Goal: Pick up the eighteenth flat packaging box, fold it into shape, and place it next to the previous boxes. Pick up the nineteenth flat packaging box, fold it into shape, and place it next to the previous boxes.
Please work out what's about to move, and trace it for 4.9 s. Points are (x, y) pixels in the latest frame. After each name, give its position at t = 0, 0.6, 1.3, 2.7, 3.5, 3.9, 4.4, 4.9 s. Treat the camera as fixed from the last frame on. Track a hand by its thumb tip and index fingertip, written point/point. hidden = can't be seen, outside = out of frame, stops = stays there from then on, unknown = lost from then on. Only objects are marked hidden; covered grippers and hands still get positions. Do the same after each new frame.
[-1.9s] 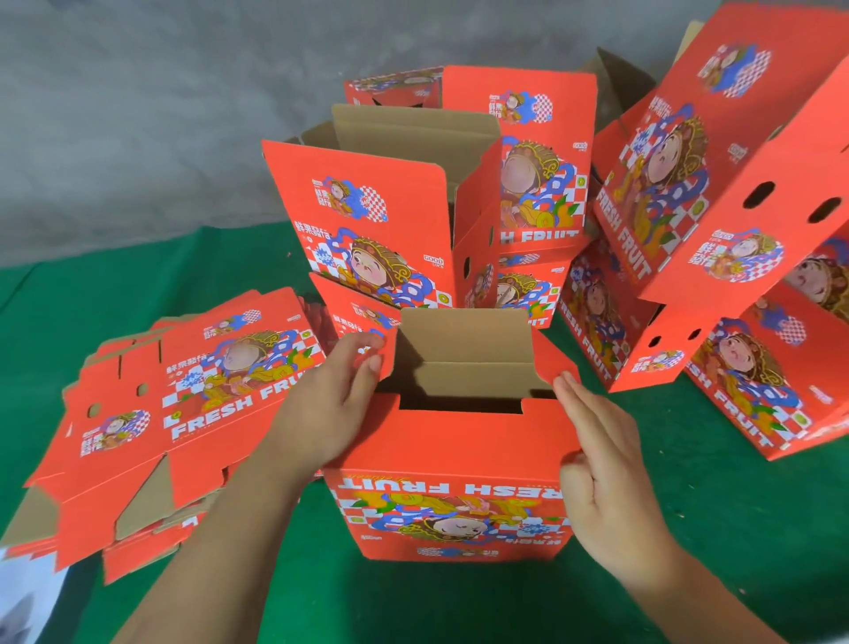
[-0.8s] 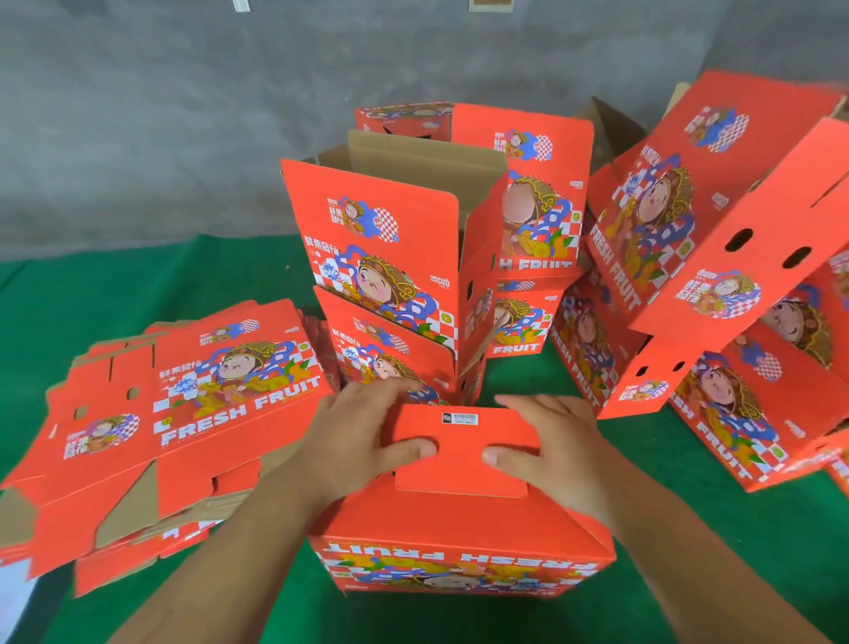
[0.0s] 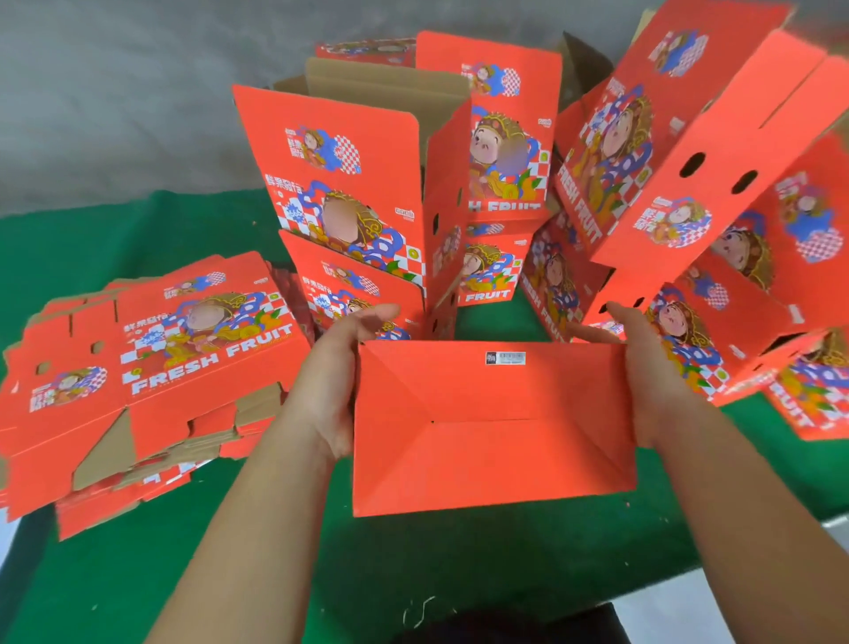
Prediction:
red fresh fruit cardboard box: (494, 425) (534, 447) (538, 381) (551, 312) stops
red fresh fruit cardboard box: (146, 365) (146, 365) (146, 365) (146, 365) (68, 373) (85, 383) (138, 408) (215, 360)
left hand: (387, 340)/(410, 323) (484, 440)/(462, 442) (581, 394)/(540, 346) (414, 429)/(428, 417) (182, 461)/(145, 400) (166, 459)/(171, 423) (245, 434)/(265, 435) (293, 407)/(310, 434)
right hand: (594, 305)/(559, 336) (649, 401)/(639, 380) (580, 392)/(589, 326) (428, 432)/(414, 412) (293, 379)/(283, 373) (299, 390)/(296, 383) (284, 445)/(302, 393) (291, 512)/(303, 440)

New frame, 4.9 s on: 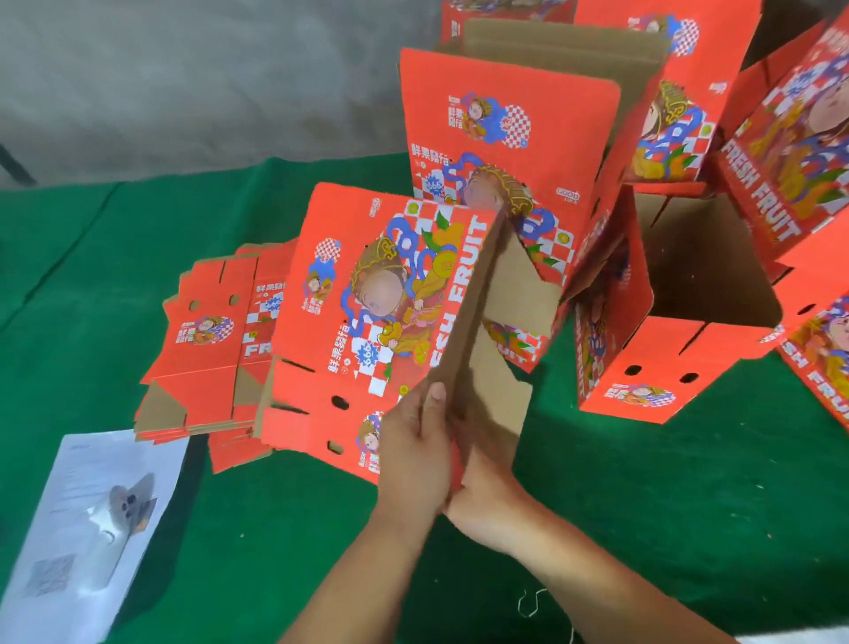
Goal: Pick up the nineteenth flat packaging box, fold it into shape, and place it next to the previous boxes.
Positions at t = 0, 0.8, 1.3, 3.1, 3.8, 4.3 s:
red fresh fruit cardboard box: (391, 339) (426, 377) (460, 387) (529, 362) (561, 354) (532, 355)
left hand: (436, 386)/(453, 415) (212, 364)/(233, 346) (310, 394)/(313, 373) (403, 401)/(390, 366) (410, 360)/(411, 340) (397, 346)/(344, 310)
right hand: (422, 483)/(428, 415) (561, 370)/(534, 369) (528, 375)/(523, 378) (645, 343)/(606, 327) (639, 345)/(651, 314) (604, 357)/(621, 290)

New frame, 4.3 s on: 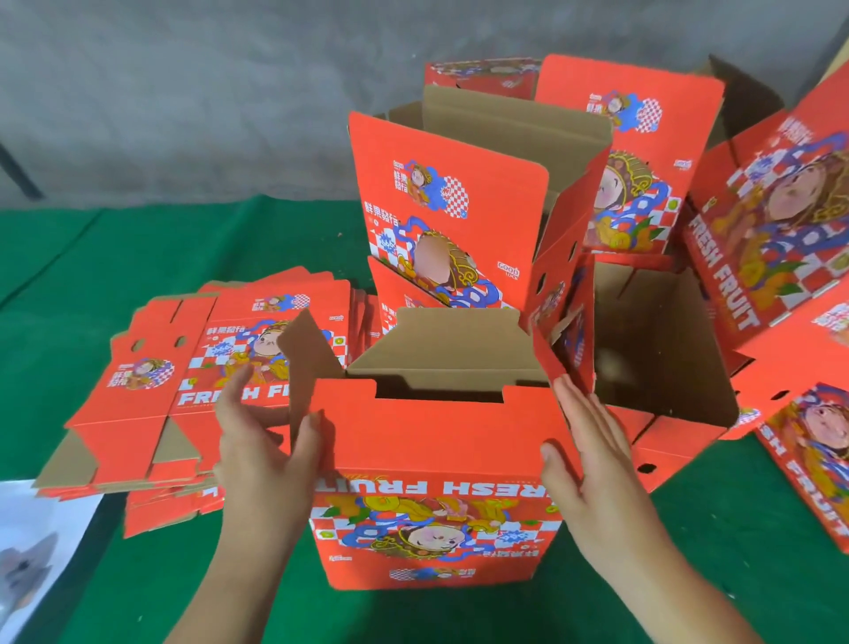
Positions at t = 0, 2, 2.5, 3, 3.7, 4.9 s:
red fresh fruit cardboard box: (435, 458) (435, 497) (427, 494) (402, 519) (370, 492) outside
left hand: (317, 417)/(260, 374) (363, 402)/(341, 393) unknown
right hand: (544, 449)/(562, 377) (460, 401)/(482, 359) (569, 388)/(558, 296) (644, 344)/(634, 344) (491, 532)/(477, 448) (687, 540)/(679, 514)

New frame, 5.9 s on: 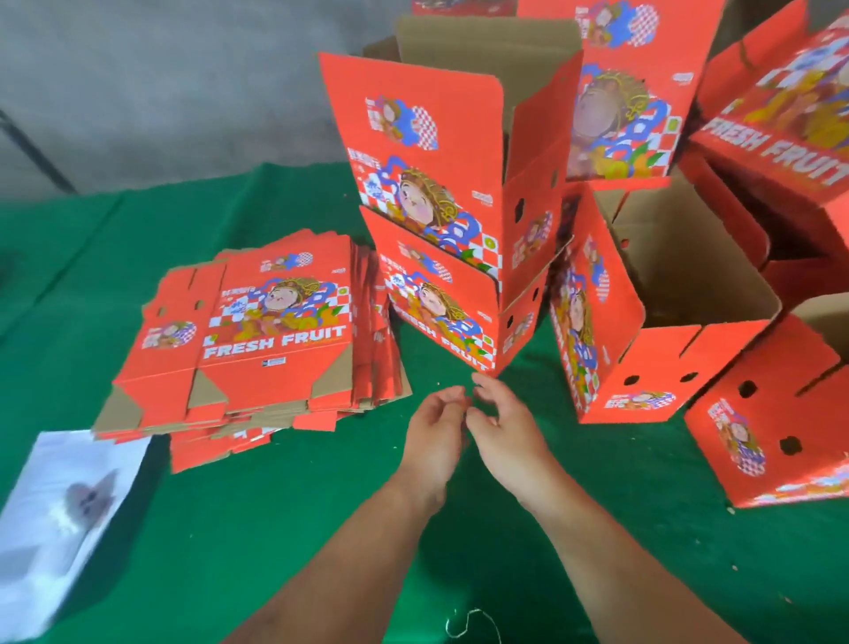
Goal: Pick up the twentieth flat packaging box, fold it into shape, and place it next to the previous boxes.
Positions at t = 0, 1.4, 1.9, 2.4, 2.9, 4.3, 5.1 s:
red fresh fruit cardboard box: (239, 332) (251, 346) (277, 362) (277, 356) (280, 342) (320, 299) (290, 330)
left hand: (461, 404)/(470, 398) (297, 398)/(298, 367) (306, 382)/(315, 374) (327, 397)/(312, 370) (266, 380)/(278, 340) (311, 341)/(334, 291) (166, 374)/(24, 361)
right hand: (468, 411)/(466, 373) (336, 380)/(327, 384) (385, 375)/(387, 370) (388, 381)/(373, 377) (390, 350)/(364, 337) (355, 372)/(331, 345) (414, 335)/(416, 312)

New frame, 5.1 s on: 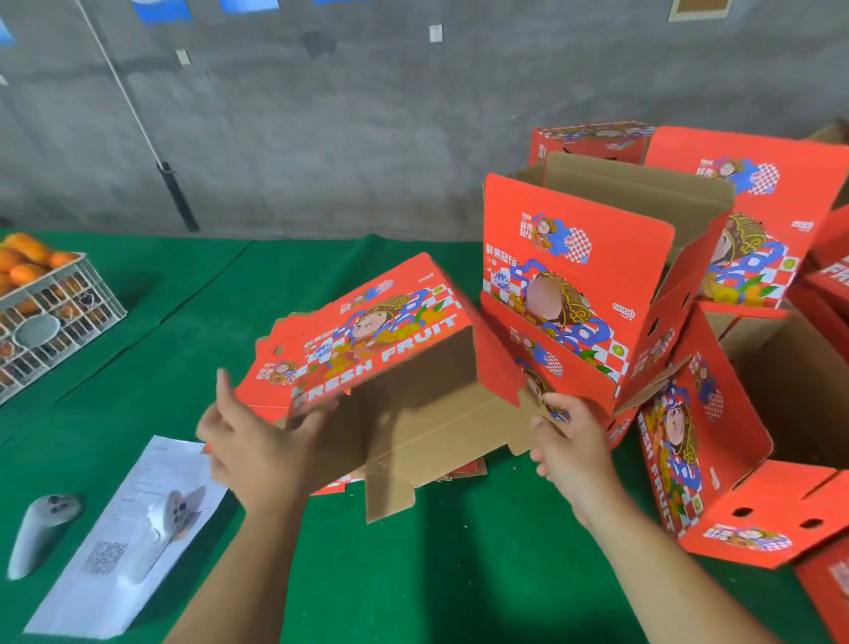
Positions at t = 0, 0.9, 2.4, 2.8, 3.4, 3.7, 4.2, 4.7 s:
red fresh fruit cardboard box: (391, 385) (432, 381) hidden hidden hidden (546, 469) (548, 473) (540, 472)
left hand: (328, 408)/(233, 375) (304, 409)/(332, 409) unknown
right hand: (537, 419)/(541, 397) (527, 356)/(526, 373) unknown

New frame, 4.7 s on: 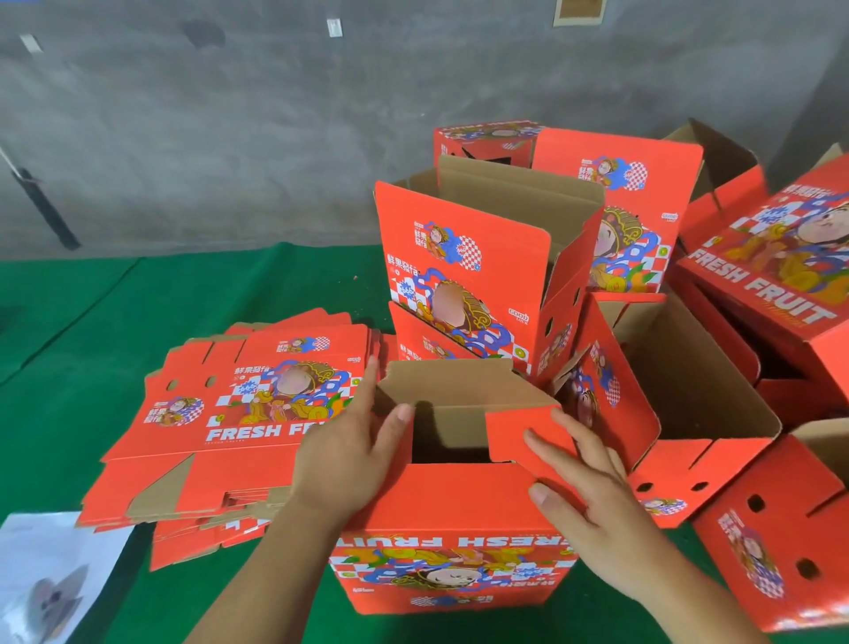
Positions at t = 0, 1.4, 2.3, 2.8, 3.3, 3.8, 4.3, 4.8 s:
red fresh fruit cardboard box: (454, 491) (471, 569) (496, 523) (479, 492) (483, 501) (486, 510) (478, 509) (486, 507)
left hand: (401, 404)/(381, 357) (367, 465)/(369, 474) (417, 459)/(423, 444) (442, 471)/(430, 434) (440, 458)/(418, 430) (442, 466)/(420, 438) (434, 453)/(426, 411) (460, 489)/(439, 402)
right hand: (533, 488)/(519, 439) (491, 498)/(502, 461) (454, 526)/(493, 532) (446, 493)/(464, 482) (467, 476)/(471, 468) (518, 506)/(541, 508) (547, 484)/(546, 471) (522, 490)/(529, 503)

